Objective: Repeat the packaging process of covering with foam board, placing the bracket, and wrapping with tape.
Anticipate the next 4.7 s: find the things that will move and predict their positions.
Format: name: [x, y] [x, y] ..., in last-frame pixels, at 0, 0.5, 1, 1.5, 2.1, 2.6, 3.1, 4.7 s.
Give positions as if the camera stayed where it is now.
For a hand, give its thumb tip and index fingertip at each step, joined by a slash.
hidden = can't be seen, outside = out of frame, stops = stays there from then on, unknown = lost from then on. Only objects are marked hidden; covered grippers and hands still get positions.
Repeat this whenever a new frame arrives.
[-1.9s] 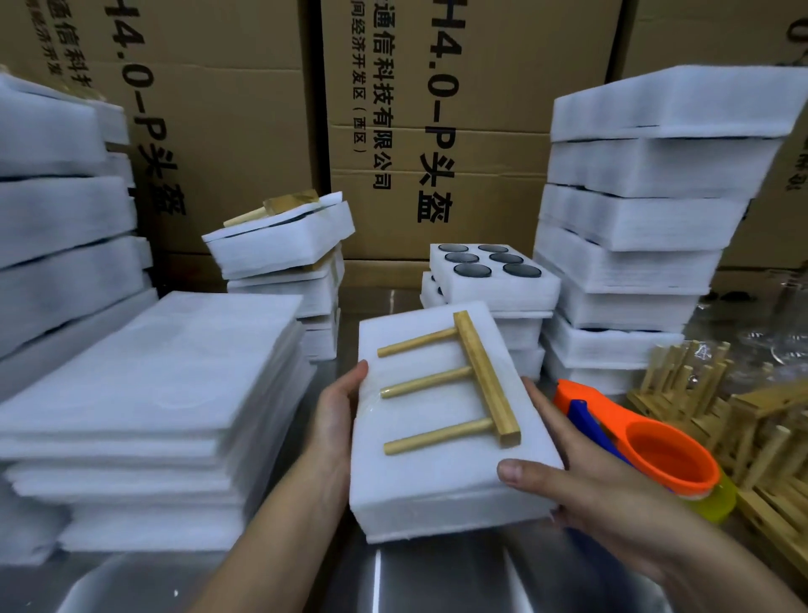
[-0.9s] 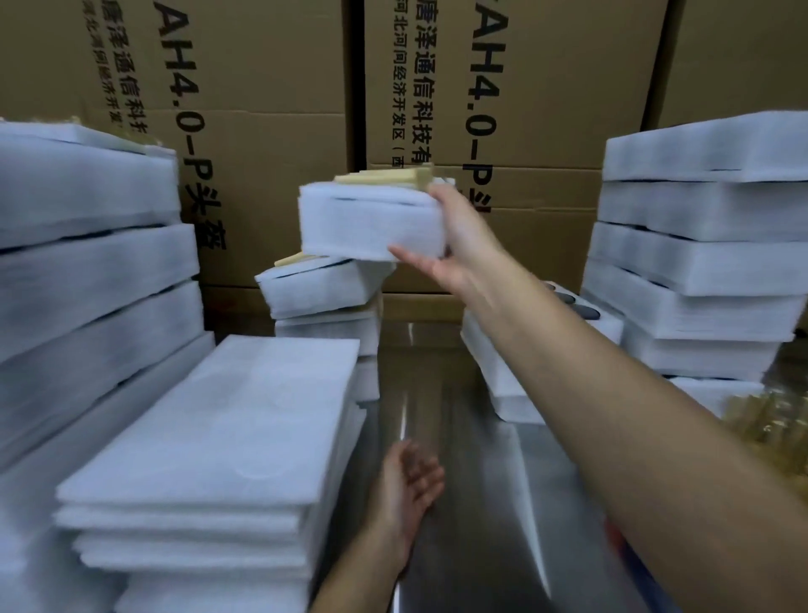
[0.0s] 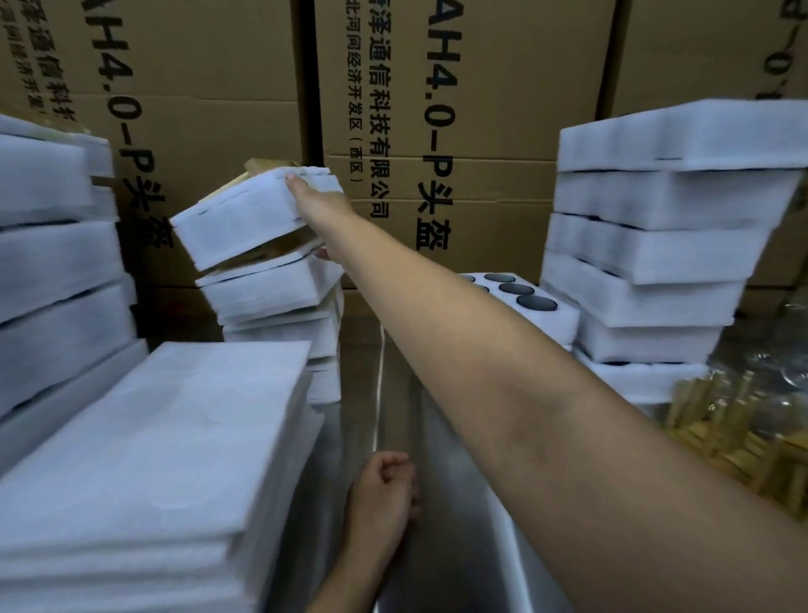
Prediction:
foam tray with six cups: [528, 307] [528, 307] [498, 317] [512, 318] [515, 574] [518, 584] [500, 580] [511, 604]
white foam sheet: [164, 436] [164, 436] [164, 436] [164, 436] [164, 436] [164, 436] [164, 436] [451, 406]
left hand: [404, 466]/[413, 465] [404, 466]/[416, 467] [405, 471]/[418, 469] [398, 469]/[412, 465] [349, 430]/[362, 421] [415, 455]/[398, 416] [392, 446]/[390, 420] [393, 433]/[418, 423]
right hand: [288, 170]/[322, 206] [494, 306]/[495, 288] [505, 343]/[493, 307] [491, 332]/[480, 292] outside [460, 534]/[461, 459] [446, 560]/[410, 533] [586, 484]/[544, 431]

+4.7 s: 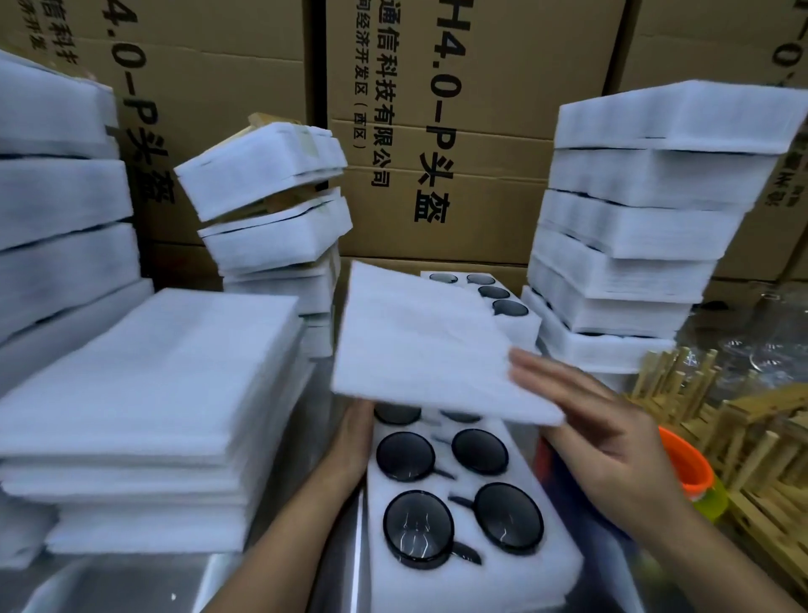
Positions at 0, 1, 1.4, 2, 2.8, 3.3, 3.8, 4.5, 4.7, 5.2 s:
foam tray with six cups: [465, 506] [479, 612] stops
white foam sheet: [429, 348] [462, 476] [470, 488] stops
three-peg wooden bracket: hidden hidden hidden hidden [560, 388] [494, 423] [496, 449] [483, 449] stops
orange and blue tape dispenser: [675, 470] [675, 470] [675, 470] [675, 470] [675, 470] [675, 470] [675, 470] [675, 470] [675, 470] [634, 466]
left hand: [378, 379]/[401, 372] [527, 452]/[498, 400] [521, 454]/[501, 399] [522, 460]/[492, 398] [522, 458]/[492, 396] [437, 402]/[462, 381] [387, 370]/[366, 366] [383, 388]/[358, 369] [379, 395]/[358, 372] [371, 394]/[356, 370]
right hand: [541, 418]/[507, 369] [580, 525]/[531, 499] [720, 419]/[700, 376] [767, 396]/[738, 376] [609, 427]/[611, 382] [521, 487]/[532, 473] [538, 479]/[529, 462] [519, 484]/[512, 445] [530, 476]/[517, 443] [611, 512]/[631, 434]

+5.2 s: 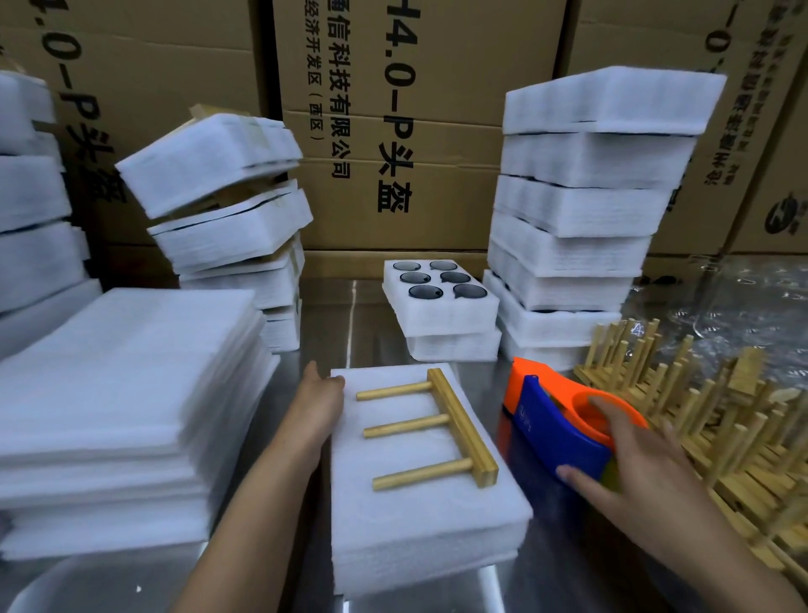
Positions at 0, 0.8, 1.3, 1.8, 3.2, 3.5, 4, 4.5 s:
orange and blue tape dispenser: [571, 423] [506, 371] [496, 356] [547, 331] [549, 415] [548, 428] [553, 429] [558, 425]
left hand: [335, 380]/[321, 359] [399, 342]/[413, 352] [394, 333]/[406, 348] [327, 301]/[320, 326] [332, 456]/[320, 458] [322, 457]/[310, 426] [342, 397]/[301, 365] [438, 400]/[412, 363]
right hand: [559, 471]/[576, 398] [604, 391]/[588, 384] [549, 447]/[540, 324] [590, 380]/[577, 253] [587, 432]/[559, 357] [583, 449]/[558, 379] [586, 449]/[559, 376] [588, 445]/[568, 365]

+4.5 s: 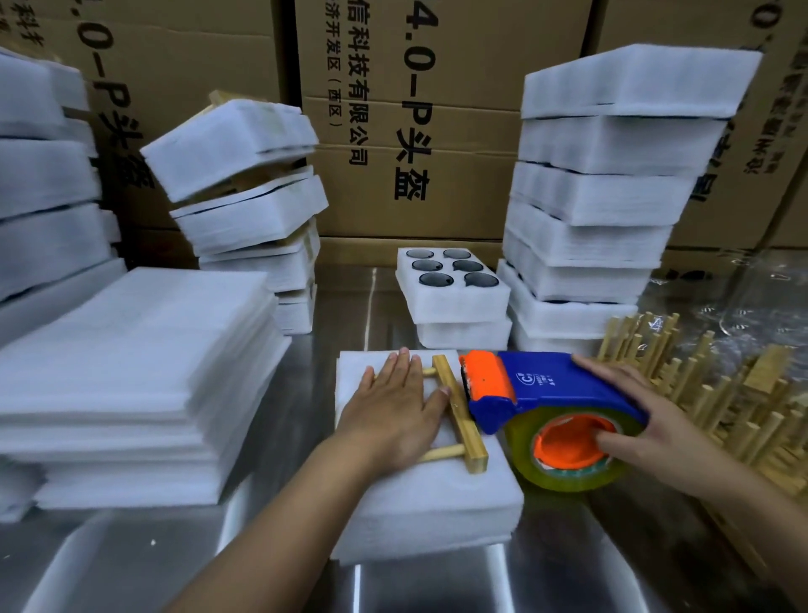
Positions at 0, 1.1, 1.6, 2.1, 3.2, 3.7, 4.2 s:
orange and blue tape dispenser: [553, 412] [596, 414] [572, 418] [573, 412] [622, 435] [661, 411] [582, 425]
left hand: [440, 385]/[417, 348] [438, 385]/[415, 348] [440, 385]/[417, 347] [441, 385]/[416, 347] [423, 381]/[409, 347] [420, 379]/[408, 346] [432, 384]/[413, 350]
right hand: [590, 436]/[571, 355] [622, 393]/[571, 361] [587, 412]/[533, 372] [578, 384]/[510, 367] [627, 418]/[574, 366] [668, 392]/[615, 335] [577, 493]/[583, 405]

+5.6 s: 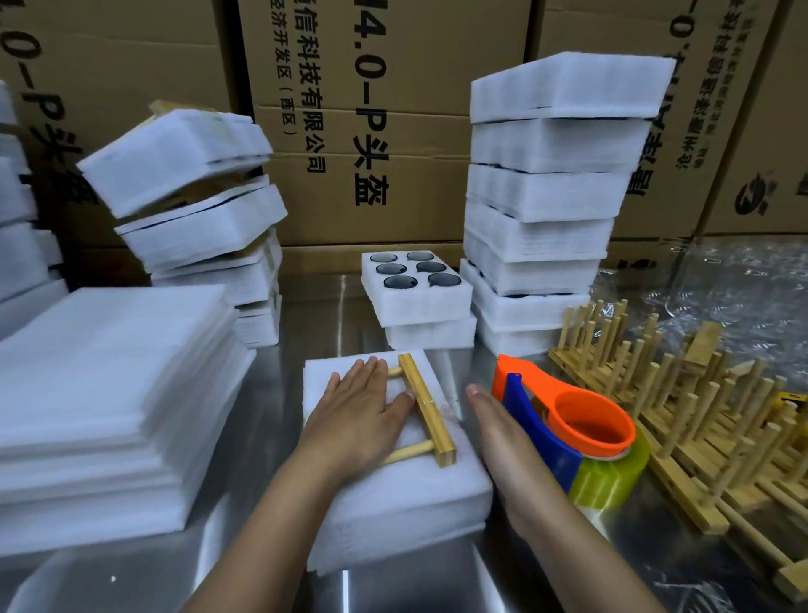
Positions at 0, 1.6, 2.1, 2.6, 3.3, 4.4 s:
foam tray with six cups: [404, 535] [379, 537] [351, 422] [313, 317] [324, 342] [324, 342]
white foam sheet: [391, 434] [374, 427] [317, 355] [284, 268] [306, 300] [306, 300]
three-peg wooden bracket: [424, 406] [404, 401] [332, 323] [300, 251] [331, 293] [331, 293]
left hand: [405, 387]/[383, 351] [329, 391]/[360, 396] [254, 359]/[309, 357] [276, 374]/[299, 380] [291, 374]/[312, 377] [308, 387]/[322, 389]
right hand: [459, 385]/[452, 379] [429, 374]/[396, 380] [388, 338]/[384, 321] [328, 271]/[353, 251] [347, 348]/[364, 349] [429, 292]/[407, 269]

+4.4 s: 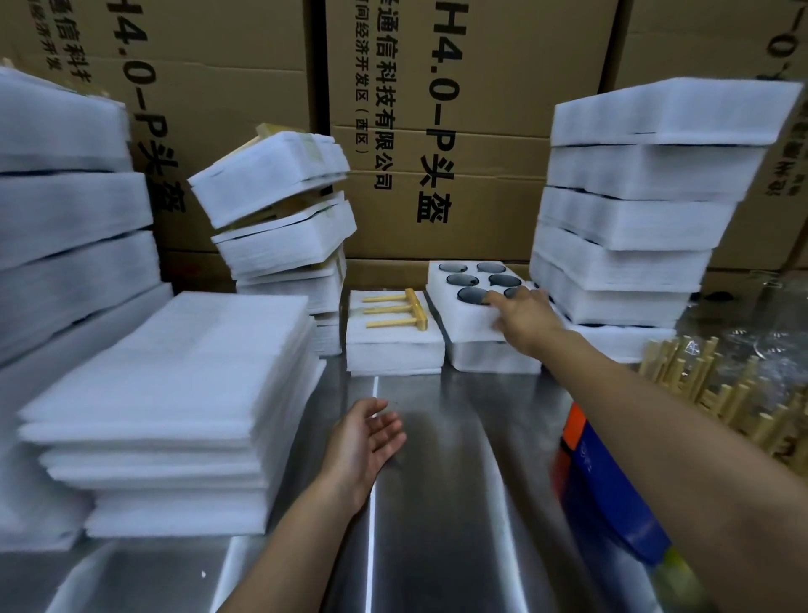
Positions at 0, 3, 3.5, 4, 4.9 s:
foam tray with six cups: [480, 297] hidden hidden [466, 474] [486, 545]
white foam sheet: [183, 358] [178, 349] [177, 347] [338, 334] [465, 435]
right hand: [499, 315]/[476, 289] [219, 402]/[229, 374] [223, 407]/[232, 369] [423, 375]/[419, 354] [580, 495]/[551, 469]

